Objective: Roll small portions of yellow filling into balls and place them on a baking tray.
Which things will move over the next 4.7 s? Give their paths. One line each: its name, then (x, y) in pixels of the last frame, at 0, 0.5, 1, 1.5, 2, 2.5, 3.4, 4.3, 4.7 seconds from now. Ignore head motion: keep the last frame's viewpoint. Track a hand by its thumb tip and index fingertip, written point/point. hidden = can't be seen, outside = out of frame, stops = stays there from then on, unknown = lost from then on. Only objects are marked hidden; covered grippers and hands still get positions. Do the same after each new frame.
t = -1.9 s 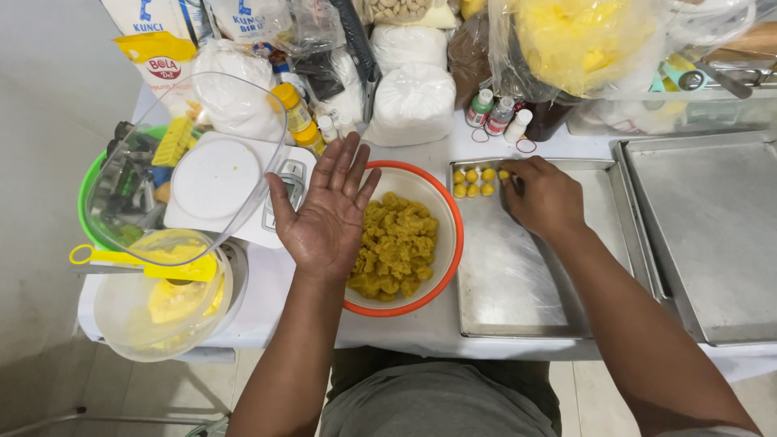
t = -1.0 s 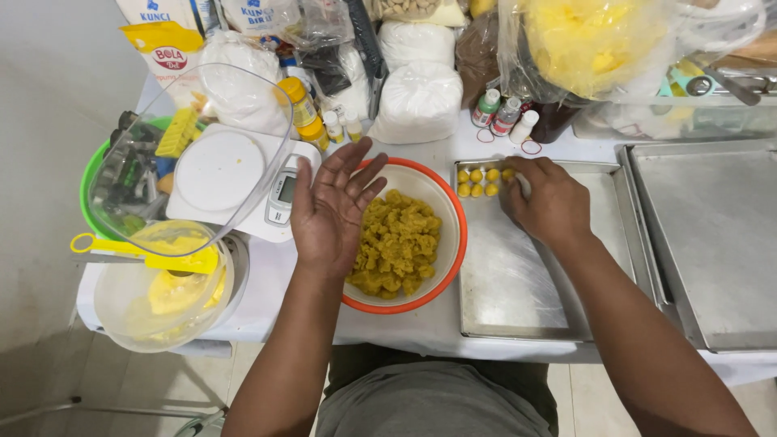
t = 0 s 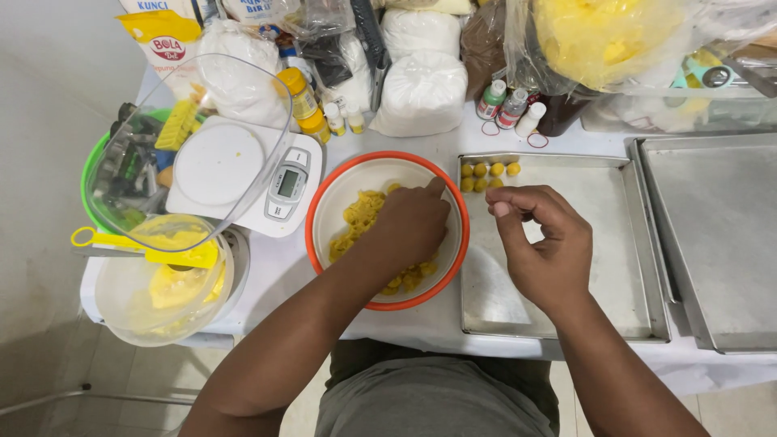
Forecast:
small yellow filling ball: hidden hidden (432, 201) (429, 213) (437, 198) (421, 215) (413, 217) (401, 204) hidden
left hand: (438, 234)/(432, 222) (436, 232)/(432, 219) (426, 205)/(432, 188) (422, 205)/(430, 211) (430, 208)/(426, 194) (367, 244)/(377, 237) (381, 227)/(389, 214) (386, 192)/(395, 171) (356, 165)/(396, 182)
right hand: (502, 200)/(492, 194) (514, 207)/(506, 202) (491, 215)/(484, 206) (437, 213)/(435, 200) (442, 208)/(440, 185) (433, 219)/(419, 205) (430, 220)/(416, 206) (405, 208)/(401, 184) (378, 235)/(364, 185)

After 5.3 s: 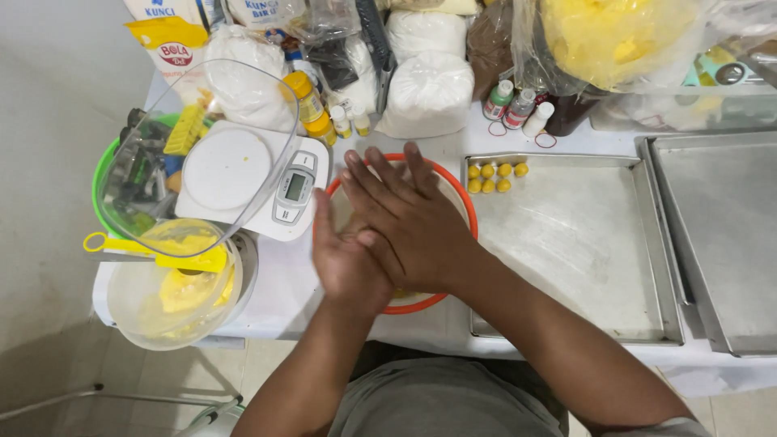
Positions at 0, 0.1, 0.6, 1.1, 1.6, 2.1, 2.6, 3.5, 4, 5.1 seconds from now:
small yellow filling ball: hidden hidden hidden hidden hidden hidden hidden (373, 233) (376, 232) (392, 228)
left hand: (318, 188)/(403, 165) (296, 180)/(370, 136) (319, 187)/(380, 140) (309, 200)/(372, 148) (313, 272)/(329, 185) (306, 192)/(363, 150) (329, 214)/(385, 157) (318, 189)/(379, 159) (319, 188)/(385, 160) (308, 191)/(382, 156)
right hand: (358, 234)/(343, 175) (357, 271)/(334, 216) (337, 292)/(309, 227) (325, 313)/(300, 247) (316, 324)/(282, 253) (317, 309)/(289, 235) (311, 299)/(284, 225) (423, 230)/(393, 183) (398, 279)/(369, 237) (398, 241)/(391, 215)

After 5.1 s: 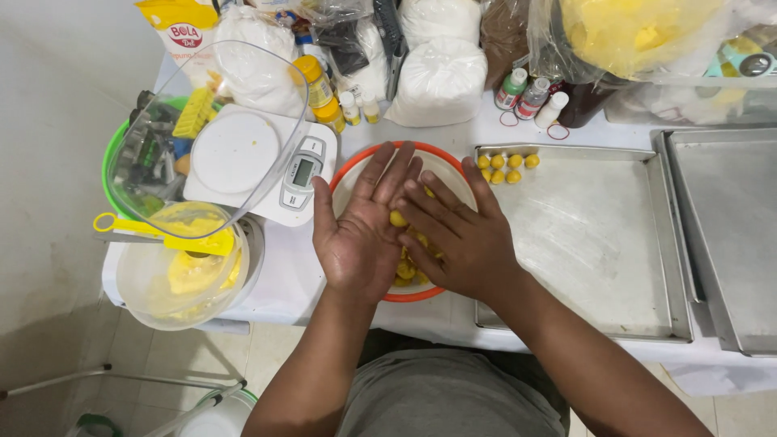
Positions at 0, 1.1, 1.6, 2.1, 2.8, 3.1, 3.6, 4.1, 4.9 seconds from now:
small yellow filling ball: (398, 217) (530, 177) stops
left hand: (316, 178)/(390, 145) (381, 191)/(414, 174) (452, 284)/(479, 256) (475, 307)/(481, 244) (392, 263)/(399, 230) (377, 255)/(388, 232) (387, 255)/(390, 233) (421, 180)/(398, 183) (421, 187)/(427, 176)
right hand: (404, 231)/(397, 205) (534, 182)/(536, 161) (483, 279)/(476, 296) (476, 295)/(476, 298) (450, 221)/(442, 206) (438, 220)/(431, 203) (442, 219)/(437, 211) (451, 218)/(438, 192) (459, 209)/(444, 185)

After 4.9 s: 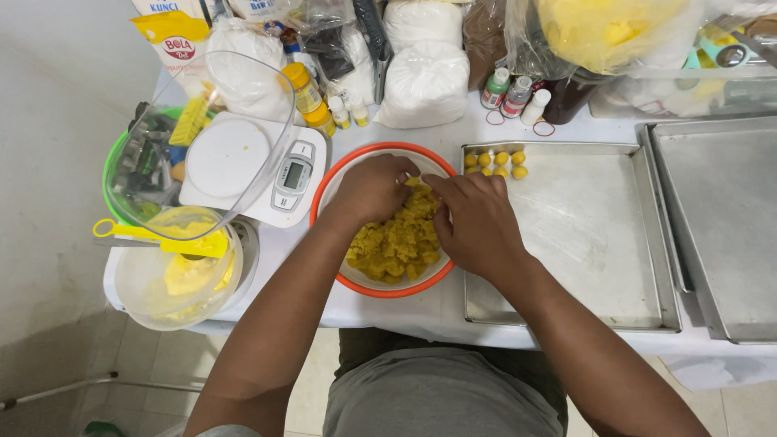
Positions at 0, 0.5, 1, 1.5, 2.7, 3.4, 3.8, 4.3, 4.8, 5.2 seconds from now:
small yellow filling ball: (413, 182) (401, 184) (388, 181) (366, 194) hidden hidden hidden (350, 199) (339, 203) (347, 191)
left hand: (408, 186)/(414, 175) (412, 189)/(403, 183) (388, 187)/(392, 175) (343, 158)/(384, 153) (297, 167)/(375, 130) (303, 158)/(377, 120) (290, 164)/(366, 121) (256, 174)/(319, 116) (255, 178)/(310, 119) (260, 173)/(323, 118)
right hand: (442, 206)/(427, 183) (415, 198)/(405, 175) (397, 186)/(390, 169) (372, 200)/(371, 184) (356, 225)/(336, 176) (348, 247)/(326, 207) (358, 240)/(336, 196) (363, 230)/(350, 193) (357, 248)/(340, 207) (361, 229)/(348, 183)

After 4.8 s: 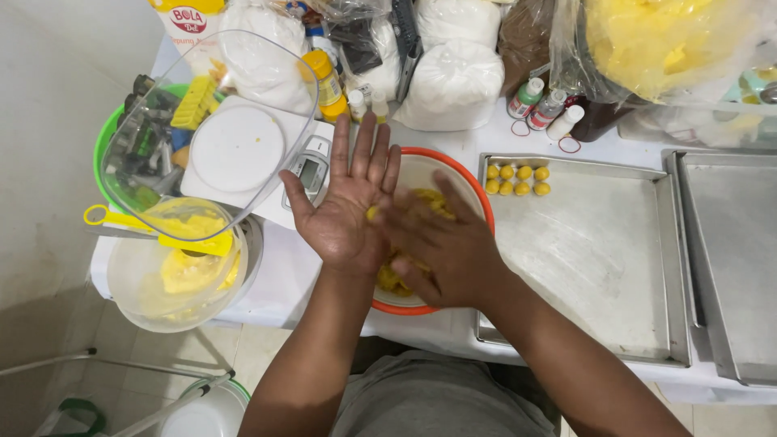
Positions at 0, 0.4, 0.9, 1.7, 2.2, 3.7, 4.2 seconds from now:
small yellow filling ball: (373, 214) (385, 200) (389, 205) (374, 204) (388, 209) (556, 175) (557, 175)
left hand: (281, 178)/(345, 116) (288, 173)/(359, 117) (288, 165)/(363, 110) (312, 154)/(375, 122) (345, 147)/(397, 138) (337, 153)/(404, 141) (337, 152)/(403, 139)
right hand: (392, 266)/(375, 218) (396, 245)/(385, 193) (398, 246)/(385, 199) (386, 245)/(383, 183) (420, 213)/(424, 205) (561, 187)/(571, 176) (551, 200)/(550, 187)

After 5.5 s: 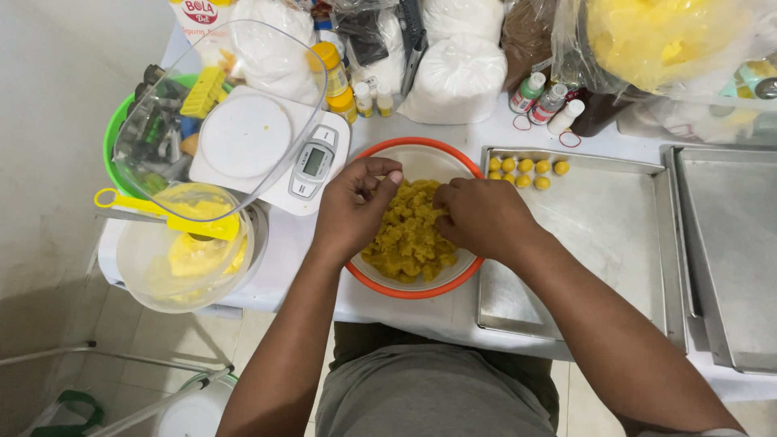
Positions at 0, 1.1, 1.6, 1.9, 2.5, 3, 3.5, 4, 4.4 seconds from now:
left hand: (396, 176)/(396, 167) (283, 155)/(348, 111) (287, 155)/(361, 107) (288, 152)/(363, 107) (295, 149)/(373, 111) (317, 166)/(352, 116) (314, 172)/(344, 117) (315, 154)/(355, 111) (306, 145)/(371, 112)
right hand: (444, 223)/(445, 204) (365, 234)/(360, 189) (366, 274)/(335, 232) (385, 237)/(366, 200) (366, 241)/(348, 193) (391, 221)/(377, 190) (383, 247)/(364, 214) (377, 270)/(351, 224) (381, 268)/(356, 221)

